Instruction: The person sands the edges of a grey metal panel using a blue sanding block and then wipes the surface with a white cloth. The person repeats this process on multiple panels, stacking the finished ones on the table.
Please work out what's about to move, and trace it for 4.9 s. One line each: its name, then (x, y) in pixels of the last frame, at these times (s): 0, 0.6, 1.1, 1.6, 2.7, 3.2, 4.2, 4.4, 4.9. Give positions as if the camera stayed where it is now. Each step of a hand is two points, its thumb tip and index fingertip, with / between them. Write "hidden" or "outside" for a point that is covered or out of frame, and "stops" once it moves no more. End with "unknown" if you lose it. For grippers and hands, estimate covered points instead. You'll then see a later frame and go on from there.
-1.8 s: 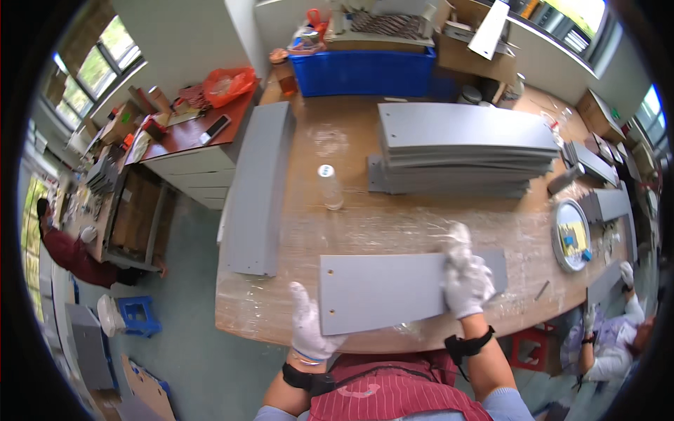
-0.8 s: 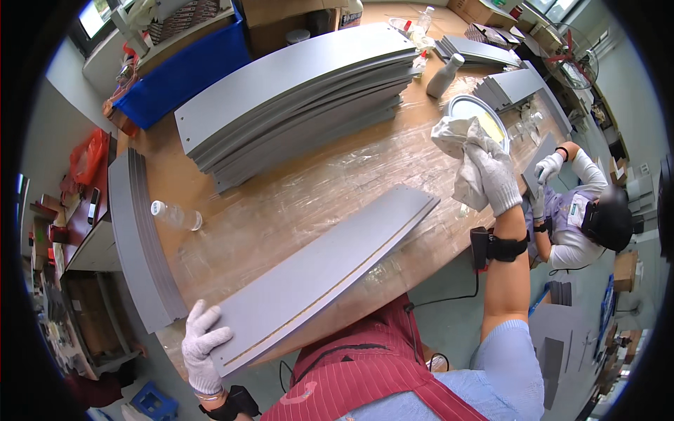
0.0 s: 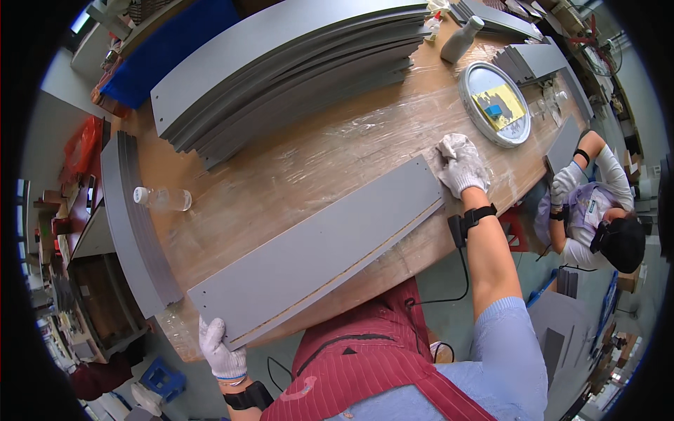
white cloth: (451, 153) (271, 247) (428, 155) (426, 159) (371, 201) (380, 178) (373, 178) (350, 193) (417, 154)
clear plastic bottle with white cap: (164, 198) (164, 198) (164, 198) (165, 197) (182, 271) (183, 264) (188, 265) (250, 255) (288, 251)
left hand: (217, 324)/(209, 299) (202, 314)/(209, 296) (218, 272)/(200, 259) (178, 196)/(160, 188) (205, 278)/(180, 258) (205, 264)/(177, 251) (211, 265)/(186, 250) (249, 271)/(236, 244) (275, 275)/(268, 253)
right hand: (444, 154)/(444, 147) (278, 284)/(269, 269) (414, 163)/(419, 146) (416, 168)/(419, 147) (356, 218)/(355, 204) (356, 212)/(365, 185) (355, 200)/(359, 187) (338, 214)/(343, 204) (399, 176)/(406, 165)

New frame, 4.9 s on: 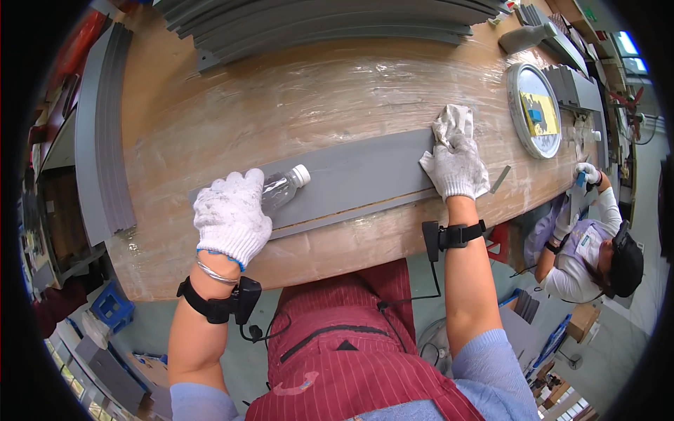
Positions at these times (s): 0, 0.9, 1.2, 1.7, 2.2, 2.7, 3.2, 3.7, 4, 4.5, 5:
white cloth: (456, 128) (250, 190) (317, 165) (332, 133) (293, 138) (220, 195) (451, 133) (434, 127) (317, 150) (229, 156) (242, 151)
clear plastic bottle with white cap: (277, 189) (206, 263) (167, 290) (166, 311) (167, 296) (137, 255) (148, 210) (187, 236) (151, 211) (123, 182) (122, 185)
left hand: (251, 216)/(250, 186) (204, 287)/(190, 254) (194, 303)/(165, 276) (188, 315)/(160, 290) (194, 306)/(159, 272) (163, 263)/(130, 227) (172, 224)/(144, 196) (191, 263)/(178, 237) (171, 236)/(151, 210) (151, 177)/(125, 170) (224, 231)/(209, 222)
right hand: (430, 143)/(439, 135) (248, 220)/(246, 213) (305, 198)/(307, 194) (321, 179)/(311, 150) (296, 173)/(291, 139) (200, 222)/(199, 217) (435, 142)/(443, 133) (421, 142)/(430, 133) (302, 175)/(300, 159) (224, 183)/(226, 178) (246, 182)/(243, 176)

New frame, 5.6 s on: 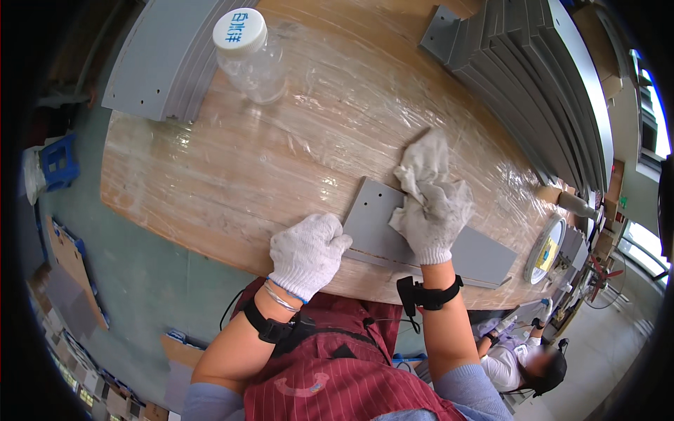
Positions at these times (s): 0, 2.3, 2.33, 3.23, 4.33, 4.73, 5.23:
grey panel with holes: (448, 240) (424, 251) (423, 251) (428, 228) (466, 293) (468, 278) (449, 269)
white cloth: (430, 171) (479, 255) (470, 257) (496, 268) (509, 240) (369, 257) (457, 214)
left hand: (347, 238)/(335, 238) (247, 243)/(252, 213) (248, 245)/(252, 215) (217, 243)/(224, 206) (184, 302)/(326, 266) (187, 262)/(312, 227) (203, 227)/(325, 207)
right hand: (411, 190)/(416, 189) (474, 265)/(479, 259) (465, 271)/(471, 265) (507, 262)/(503, 261) (508, 230)/(508, 225) (300, 320)/(315, 295) (405, 231)/(419, 217)

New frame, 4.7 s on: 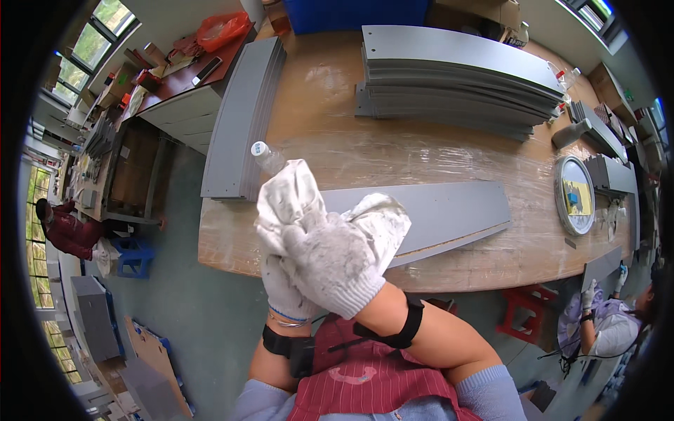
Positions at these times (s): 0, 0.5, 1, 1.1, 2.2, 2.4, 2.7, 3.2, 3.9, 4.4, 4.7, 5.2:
grey panel with holes: (416, 218) (404, 221) (393, 225) (423, 219) (407, 234) (422, 216) (440, 218) (407, 216) (420, 213) (429, 200) (425, 198) (427, 194)
white cloth: (321, 210) (400, 191) (469, 190) (367, 204) (504, 189) (522, 185) (550, 182) (453, 182) (509, 194) (502, 183) (445, 149) (452, 146)
left hand: (253, 237)/(299, 209) (260, 223)/(309, 207) (254, 230)/(301, 214) (255, 222)/(299, 210) (286, 257)/(276, 232) (286, 259)/(266, 222) (331, 264)/(333, 255) (258, 222)/(289, 198) (266, 223)/(301, 197) (267, 191)/(319, 169) (278, 190)/(327, 169) (284, 178)/(336, 159)
right hand: (302, 253)/(305, 235) (367, 213)/(379, 205) (437, 185)/(447, 179) (326, 225)/(327, 209) (500, 191)/(503, 185) (527, 188)/(529, 189) (555, 169)/(547, 166) (451, 201)/(454, 193) (510, 199)/(513, 198) (498, 180)/(508, 166) (426, 158)/(431, 135) (433, 158)/(432, 150)

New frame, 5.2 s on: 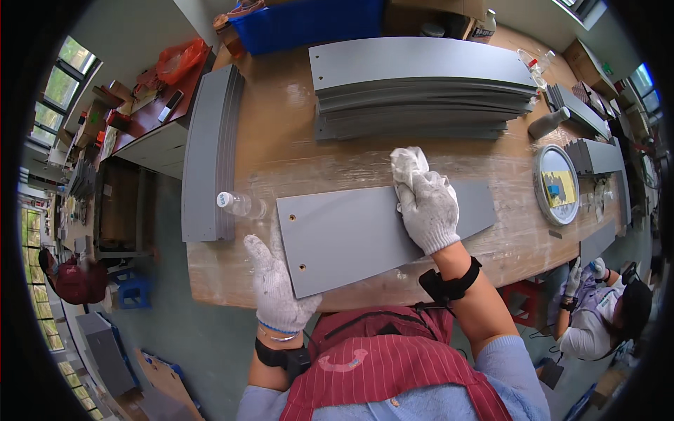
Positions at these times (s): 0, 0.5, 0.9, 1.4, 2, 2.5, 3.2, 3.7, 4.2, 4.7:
grey panel with holes: (384, 232) (383, 221) (386, 218) (390, 232) (393, 231) (392, 230) (389, 222) (392, 223) (392, 227) (400, 233)
white cloth: (413, 171) (363, 226) (375, 231) (445, 187) (459, 201) (488, 179) (521, 182) stops
left hand: (247, 238)/(293, 208) (250, 225)/(296, 199) (247, 228)/(296, 200) (298, 257)/(305, 229) (299, 281)/(293, 237) (275, 284)/(270, 239) (288, 224)/(292, 227) (291, 221)/(295, 226) (285, 227)/(289, 231) (289, 273)/(282, 232)
right hand: (391, 190)/(389, 181) (358, 283)/(341, 267) (369, 288)/(356, 272) (425, 190)/(423, 180) (412, 196)/(417, 176) (481, 184)/(485, 172) (543, 192)/(555, 190) (561, 192)/(567, 192) (557, 189)/(562, 185) (558, 200)/(564, 195)

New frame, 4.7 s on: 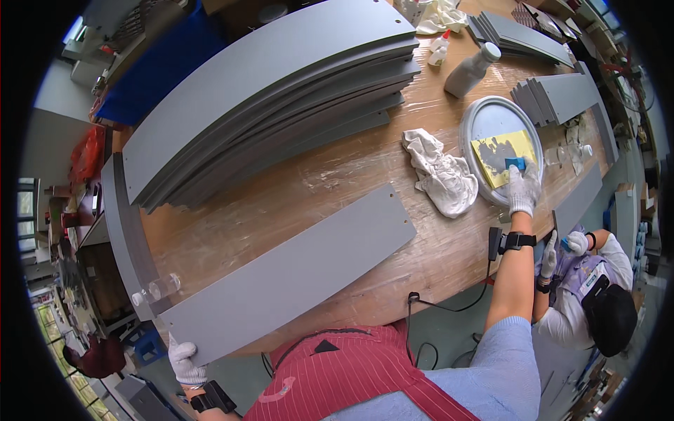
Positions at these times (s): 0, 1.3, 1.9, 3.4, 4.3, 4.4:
grey panel with holes: (295, 274) (196, 348) (189, 346) (229, 340) (241, 319) (247, 308)
blue sanding block: (515, 164) (136, 337) (134, 332) (155, 348) (279, 280) (272, 282)
left hand: (192, 349)/(180, 315) (158, 334)/(183, 318) (151, 327)/(177, 309) (204, 345)/(201, 316) (179, 350)/(168, 326) (178, 349)/(167, 324)
right hand: (512, 169)/(522, 159) (160, 329)/(126, 314) (156, 325)/(127, 314) (177, 345)/(146, 327) (285, 279)/(287, 254) (278, 279)/(278, 256)

